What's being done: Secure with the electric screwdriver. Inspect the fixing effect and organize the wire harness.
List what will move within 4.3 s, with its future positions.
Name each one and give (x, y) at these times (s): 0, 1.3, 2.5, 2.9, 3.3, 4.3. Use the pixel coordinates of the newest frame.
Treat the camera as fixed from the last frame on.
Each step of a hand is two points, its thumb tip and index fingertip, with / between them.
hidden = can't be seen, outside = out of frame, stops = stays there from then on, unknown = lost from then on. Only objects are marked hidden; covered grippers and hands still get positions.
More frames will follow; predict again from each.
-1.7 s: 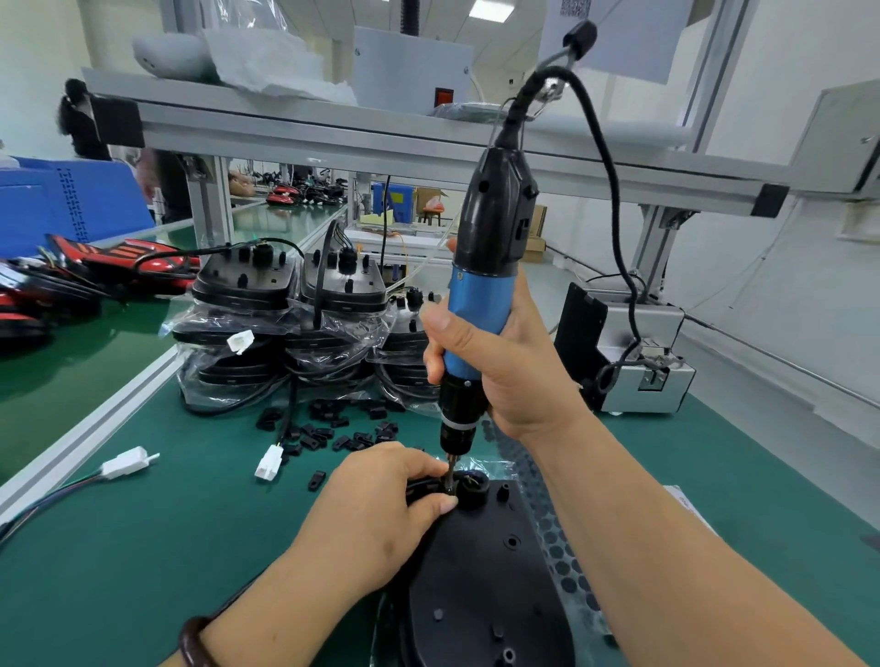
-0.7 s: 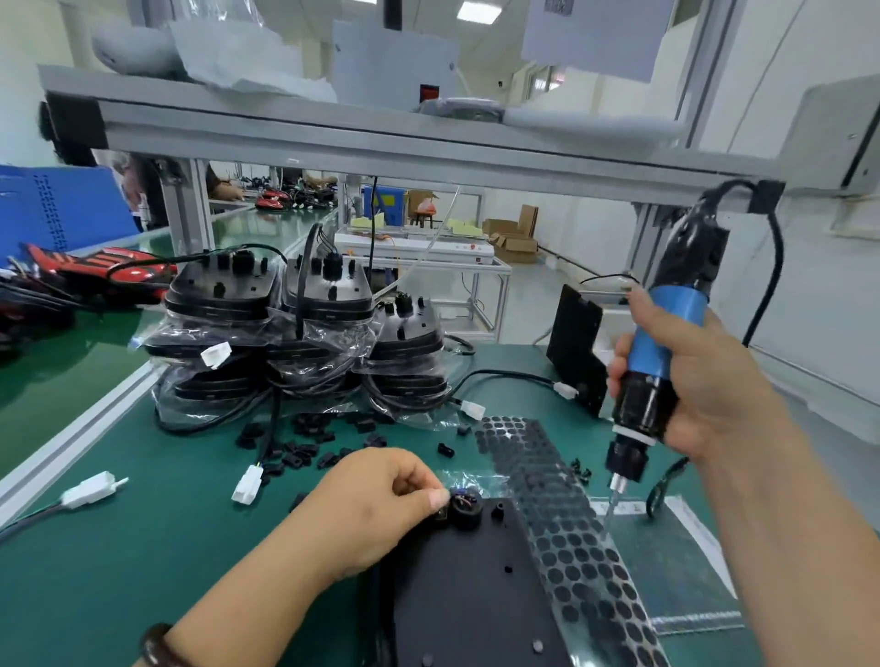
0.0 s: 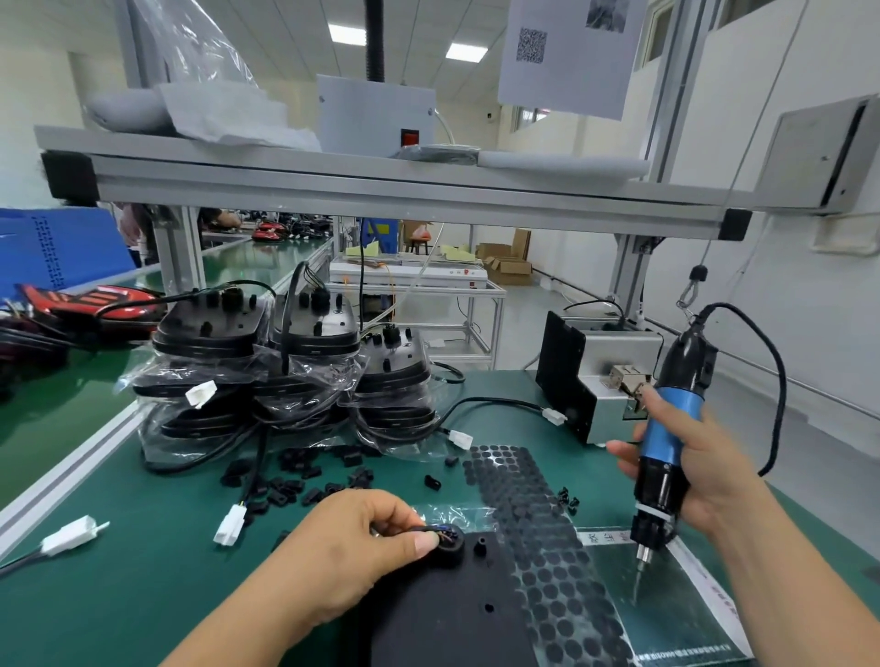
blue and black electric screwdriver: (671, 426) (688, 448) stops
black and red lamp housing with cable: (443, 619) (454, 616) (455, 602) stops
clear sheet of black dot stickers: (540, 557) (551, 558) (541, 530) (528, 523) (524, 528) outside
left hand: (441, 535)/(430, 533) (444, 536)/(440, 529) (482, 468)/(473, 436) (478, 468)/(469, 438) (474, 463)/(476, 443) (452, 446)/(443, 388)
right hand: (643, 391)/(646, 394) (483, 453)/(518, 443) (497, 449)/(489, 441) (493, 455)/(484, 458) (492, 452)/(485, 460) (467, 440)/(461, 443)

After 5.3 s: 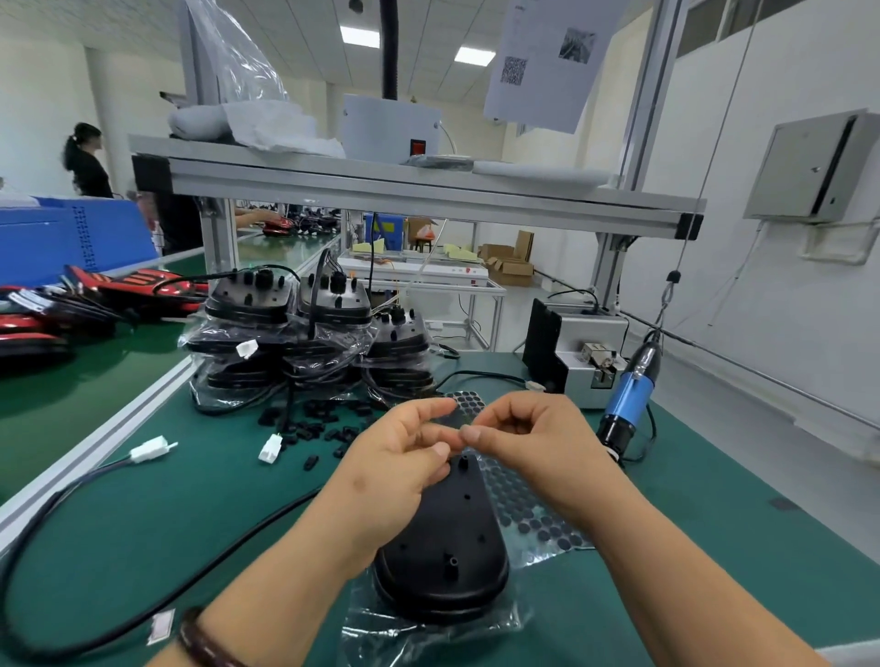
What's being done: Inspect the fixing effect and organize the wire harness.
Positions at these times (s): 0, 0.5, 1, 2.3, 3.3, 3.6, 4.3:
small round black sticker: (459, 433) (468, 453) (470, 457) hidden hidden hidden hidden
left hand: (435, 449)/(458, 408) (439, 467)/(462, 418) (429, 475)/(455, 424) (448, 512)/(444, 495) stops
right hand: (461, 430)/(470, 437) (480, 436)/(478, 458) (470, 445)/(477, 465) (463, 484)/(473, 499) stops

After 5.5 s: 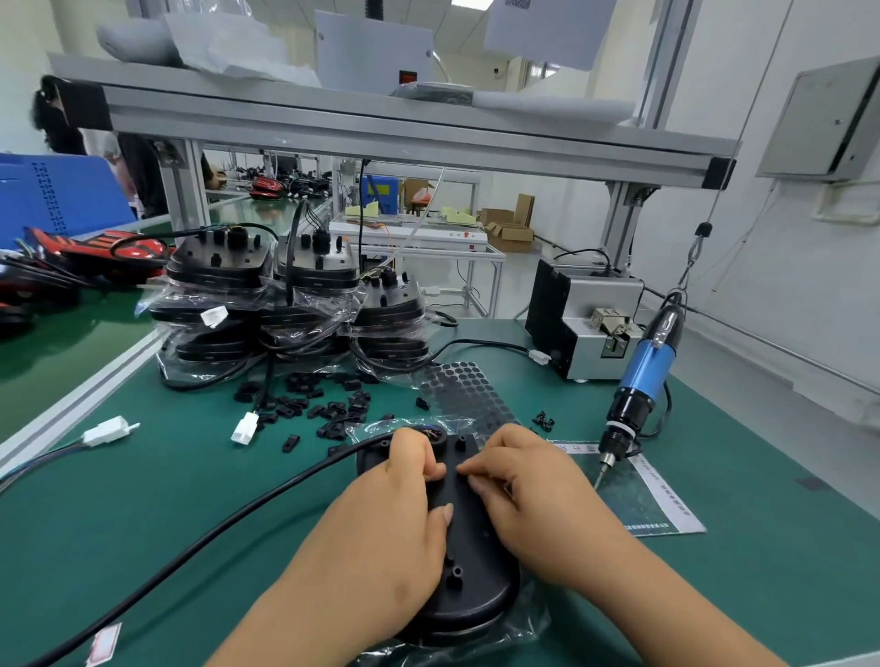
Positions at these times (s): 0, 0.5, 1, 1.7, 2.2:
right hand: (464, 465)/(445, 459) (458, 458)/(467, 476) (460, 464)/(472, 488) stops

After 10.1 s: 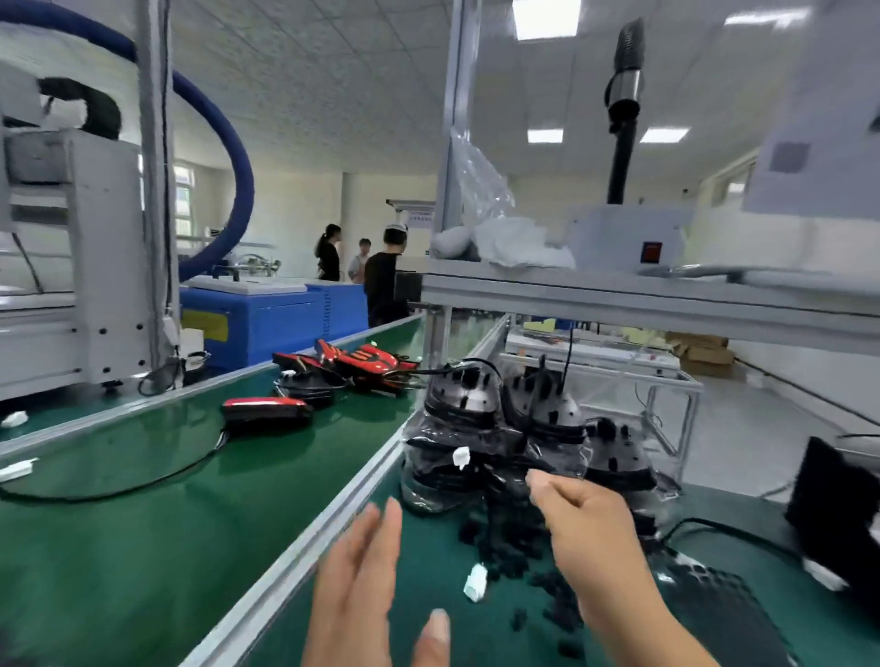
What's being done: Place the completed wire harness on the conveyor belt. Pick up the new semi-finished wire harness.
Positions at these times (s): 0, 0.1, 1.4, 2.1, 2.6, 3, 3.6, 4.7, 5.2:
black lamp housing with cable: (542, 406) (542, 406) (655, 439) outside outside outside outside outside outside

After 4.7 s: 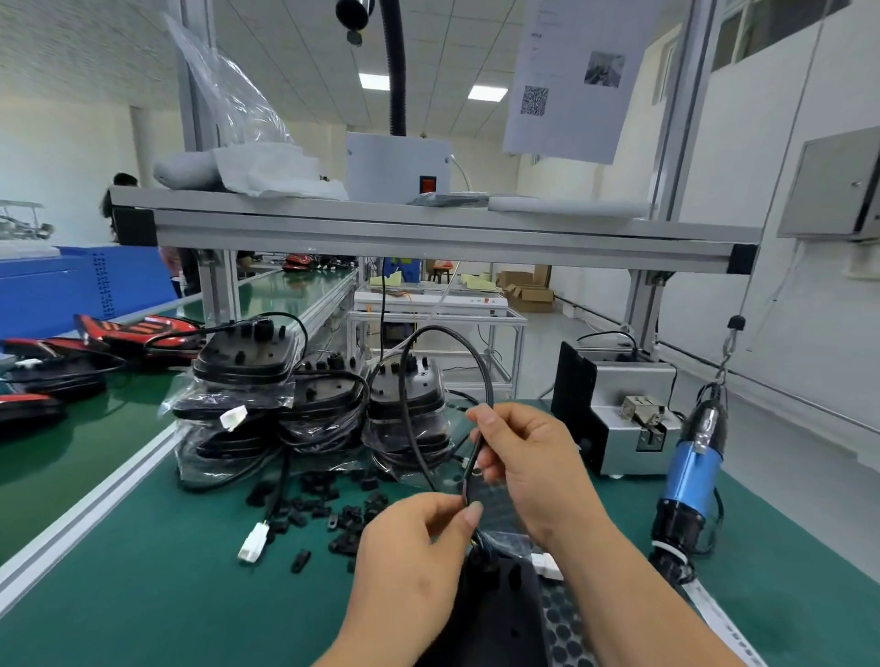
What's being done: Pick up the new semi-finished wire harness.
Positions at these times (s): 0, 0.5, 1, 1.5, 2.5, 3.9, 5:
black lamp housing with cable: (488, 619) (469, 617) (470, 622) (459, 591) (442, 577) (452, 581) (450, 559)
left hand: (475, 496)/(475, 522) (452, 496)/(448, 532) (456, 501)/(447, 529) (344, 425)/(387, 425) (319, 383)/(346, 417) (401, 432)/(414, 473) (482, 296)/(515, 254)
right hand: (476, 408)/(464, 429) (425, 436)/(429, 454) (437, 457)/(446, 485) (506, 476)/(490, 481) (655, 220)/(654, 231) (391, 375)/(380, 401) (458, 286)/(486, 336)

